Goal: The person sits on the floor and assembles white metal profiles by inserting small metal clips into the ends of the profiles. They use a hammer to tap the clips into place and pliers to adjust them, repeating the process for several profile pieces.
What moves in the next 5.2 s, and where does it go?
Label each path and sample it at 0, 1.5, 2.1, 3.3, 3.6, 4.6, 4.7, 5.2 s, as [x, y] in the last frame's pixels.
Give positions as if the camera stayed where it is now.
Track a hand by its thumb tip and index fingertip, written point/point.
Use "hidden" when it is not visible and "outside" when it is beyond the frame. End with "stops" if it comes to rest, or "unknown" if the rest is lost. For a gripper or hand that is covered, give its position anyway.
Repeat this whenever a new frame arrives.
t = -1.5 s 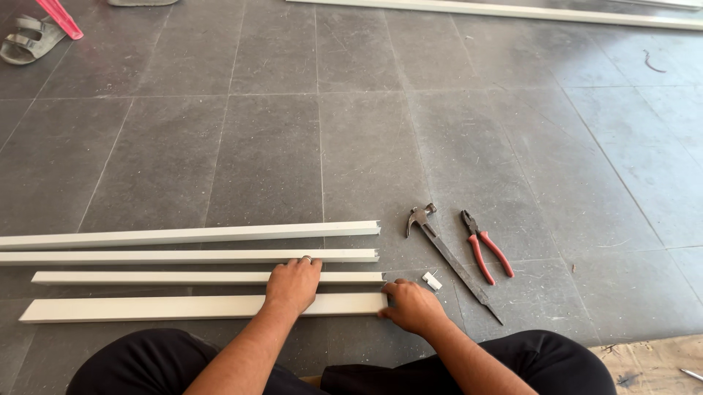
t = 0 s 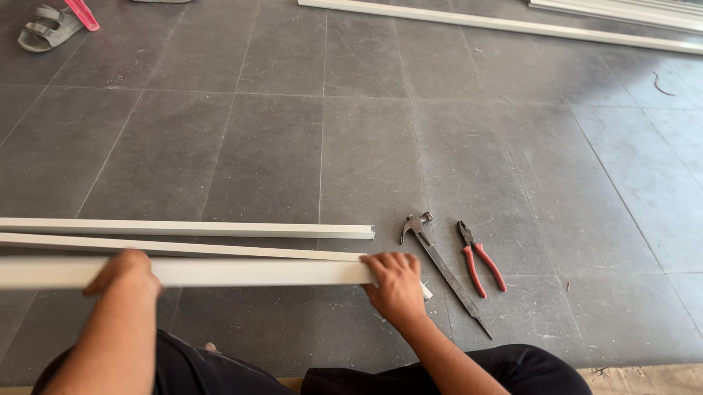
claw hammer: [442, 268] [442, 268] [442, 268] [444, 263] [442, 266] [429, 291] [436, 290] [426, 251]
small metal clip: [425, 291] [371, 287] [371, 305] [370, 306] [371, 307] [369, 306] [371, 305] [373, 299]
short white metal profile: [181, 278] [197, 306] [211, 308] [230, 300] stops
short white metal profile: [181, 266] [197, 297] [227, 288] stops
left hand: [154, 229]/[122, 243] [371, 298]/[366, 281] [369, 317]/[363, 303] [370, 317]/[365, 304] [370, 318]/[366, 305] [369, 316]/[366, 304] [369, 317]/[366, 303] [374, 309]/[367, 295]
right hand: [365, 283]/[365, 258] [383, 283]/[384, 275] [386, 304]/[388, 310] [439, 263]/[447, 258] [437, 268]/[447, 260] [426, 303]/[431, 299] [427, 297]/[428, 301] [420, 262]/[426, 272]

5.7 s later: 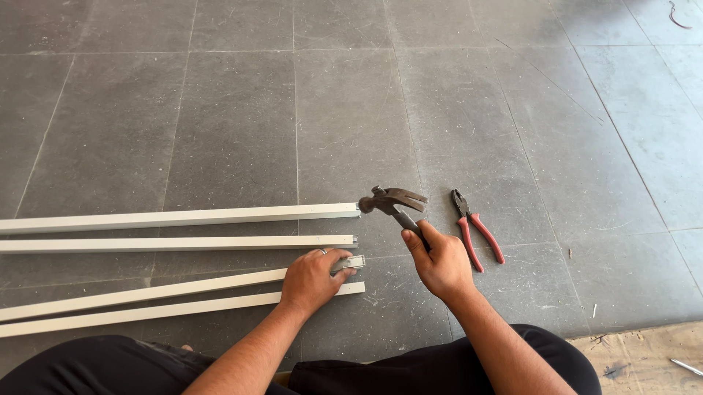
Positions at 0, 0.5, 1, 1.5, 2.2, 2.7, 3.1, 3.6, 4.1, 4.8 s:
claw hammer: [411, 226] [408, 225] [406, 226] [392, 262] [401, 227] [401, 222] [399, 220] [425, 244] [369, 233] [369, 233]
small metal clip: [353, 262] [351, 260] [351, 260] [344, 262] [338, 257] [305, 218] [311, 223] [316, 232] [325, 255] [325, 255]
long white metal profile: [179, 244] [179, 244] [179, 244] [179, 244] [179, 244] [179, 244] [179, 244] [179, 244] [127, 241] [49, 150]
long white metal profile: [180, 217] [180, 217] [180, 217] [180, 217] [180, 217] [180, 217] [180, 217] [180, 217] [180, 217] [64, 131]
left hand: [353, 275]/[346, 258] [350, 274]/[343, 259] [350, 274]/[342, 259] [349, 271]/[340, 259] [340, 262]/[328, 255] [312, 228]/[302, 224] [316, 234]/[307, 230] [328, 245]/[321, 235] [297, 251]/[296, 247] [171, 153]/[150, 144]
right hand: [404, 232]/[415, 250] [400, 232]/[410, 246] [398, 235]/[408, 247] [387, 266]/[401, 269] [398, 235]/[412, 247] [400, 233]/[413, 247] [400, 233]/[411, 247] [421, 232]/[438, 255] [327, 238]/[334, 197] [287, 226]/[297, 189]

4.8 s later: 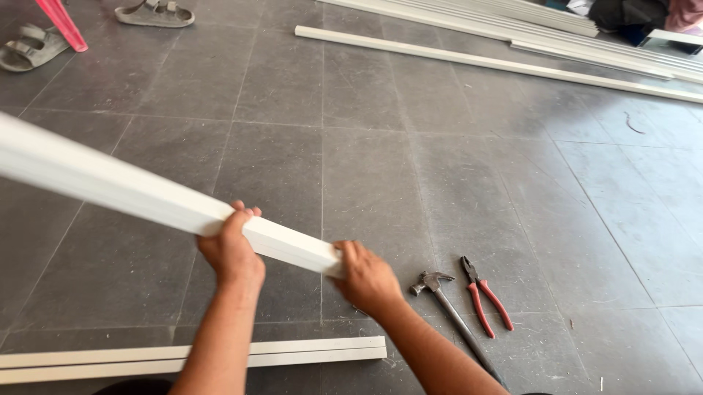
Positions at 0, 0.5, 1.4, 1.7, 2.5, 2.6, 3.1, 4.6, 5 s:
small metal clip: [378, 305] [378, 305] [378, 305] [386, 297] [407, 278] [407, 275] [376, 263] [386, 284] [386, 284]
long white metal profile: [148, 204] [402, 113] [251, 259] [190, 270] [204, 281] [210, 281] [227, 291] stops
long white metal profile: [154, 188] [390, 102] [247, 250] [188, 262] [201, 274] [206, 273] [220, 280] stops
left hand: [245, 211]/[225, 202] [276, 251]/[283, 225] [246, 271]/[253, 244] [300, 278]/[301, 250] [315, 289]/[322, 265] [329, 290]/[333, 257] [369, 281]/[367, 268] [377, 306]/[372, 291] [377, 306]/[371, 290]
right hand: [329, 279]/[339, 246] [505, 142]/[440, 121] [453, 233]/[445, 233] [369, 256]/[359, 264] [401, 295]/[411, 297] [398, 291]/[409, 289] [390, 287]/[397, 273] [389, 290]/[386, 286] [386, 292]/[382, 287]

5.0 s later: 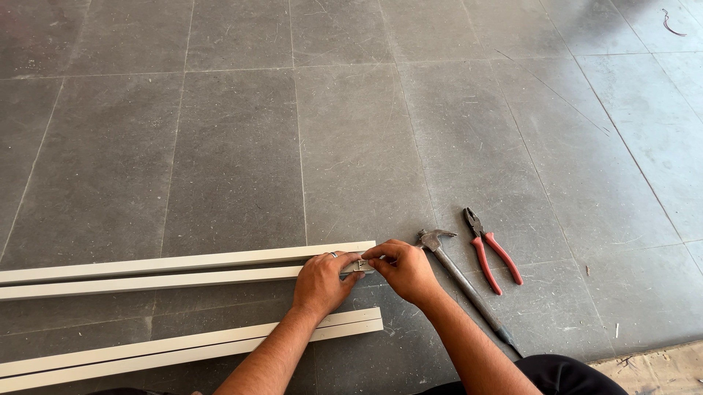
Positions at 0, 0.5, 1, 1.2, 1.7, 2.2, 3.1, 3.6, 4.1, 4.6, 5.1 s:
claw hammer: [461, 281] [461, 281] [448, 260] [431, 242] [404, 252] [414, 254] [425, 215] [417, 219] [425, 236] [421, 238] [424, 245]
small metal clip: [362, 266] [365, 267] [364, 265] [365, 265] [362, 264] [360, 250] [364, 242] stops
left hand: [363, 278]/[355, 260] [364, 279]/[358, 262] [362, 277]/[360, 261] [362, 278]/[358, 260] [360, 276]/[356, 260] [362, 261]/[356, 243] stops
right hand: [370, 263]/[366, 257] [387, 252]/[383, 244] [433, 262]/[441, 250] [421, 248]/[425, 235] [404, 260]/[406, 248] [403, 244]/[412, 228] [405, 227]/[414, 216] [399, 232]/[407, 220] [399, 241]/[405, 230] [397, 242]/[403, 230] [396, 246]/[400, 236]

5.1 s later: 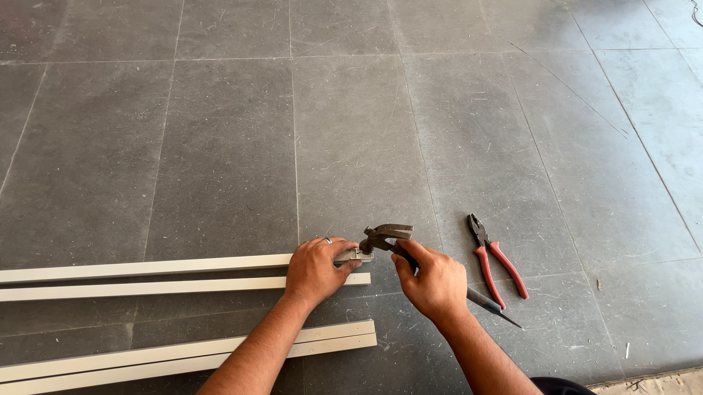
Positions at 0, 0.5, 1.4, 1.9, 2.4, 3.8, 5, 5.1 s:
claw hammer: [424, 267] [421, 263] [434, 252] [460, 286] [463, 293] stops
small metal clip: [359, 255] [361, 255] [360, 250] [374, 254] [417, 282] [395, 280] [349, 289] [351, 290]
short white metal profile: [189, 364] [189, 364] [189, 364] [189, 364] [189, 364] [144, 335] [139, 342] [139, 342]
short white metal profile: [189, 350] [189, 350] [189, 350] [189, 350] [189, 350] [155, 307] stops
long white metal profile: [186, 286] [186, 286] [186, 286] [186, 286] [160, 284] [147, 284] stops
long white metal profile: [186, 266] [186, 266] [186, 266] [186, 266] [162, 261] [146, 273] stops
left hand: [359, 267]/[354, 250] [360, 266]/[355, 251] [359, 259]/[357, 242] [374, 269]/[369, 247] [296, 290]/[290, 246] [303, 317]/[304, 274] [349, 301]/[341, 287] [350, 301]/[341, 289]
right hand: [395, 257]/[400, 246] [395, 254]/[401, 243] [415, 246]/[422, 233] [410, 253]/[417, 235] [396, 286]/[407, 264] [397, 289]/[396, 276] [380, 309]/[385, 305] [376, 306]/[379, 306]

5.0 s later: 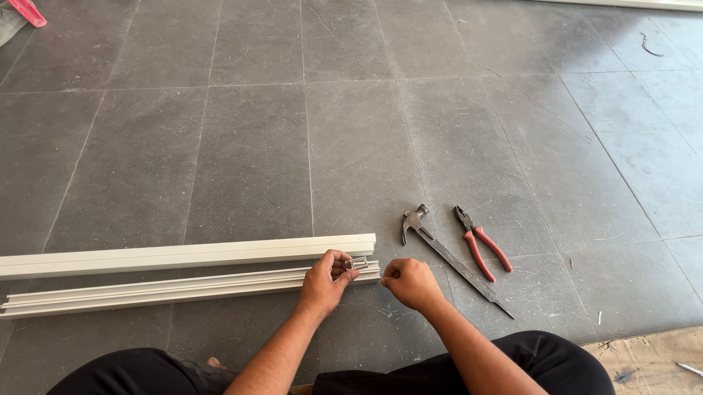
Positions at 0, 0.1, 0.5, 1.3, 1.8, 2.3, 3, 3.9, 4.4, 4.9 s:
small metal clip: [357, 263] [359, 264] [357, 262] [358, 264] [357, 259] [379, 280] stops
left hand: [357, 273]/[350, 263] [358, 273]/[351, 263] [357, 271]/[350, 262] [359, 272]/[351, 263] [356, 269]/[349, 259] [380, 294]/[370, 278] [372, 293]/[363, 277] stops
right hand: [384, 282]/[388, 280] [381, 279]/[383, 280] [403, 273]/[403, 260] [381, 260]/[386, 261] [379, 278]/[384, 275] [395, 288]/[391, 285] [389, 291]/[384, 281] [390, 289]/[385, 281] [390, 287]/[386, 278] [420, 255]/[427, 237]

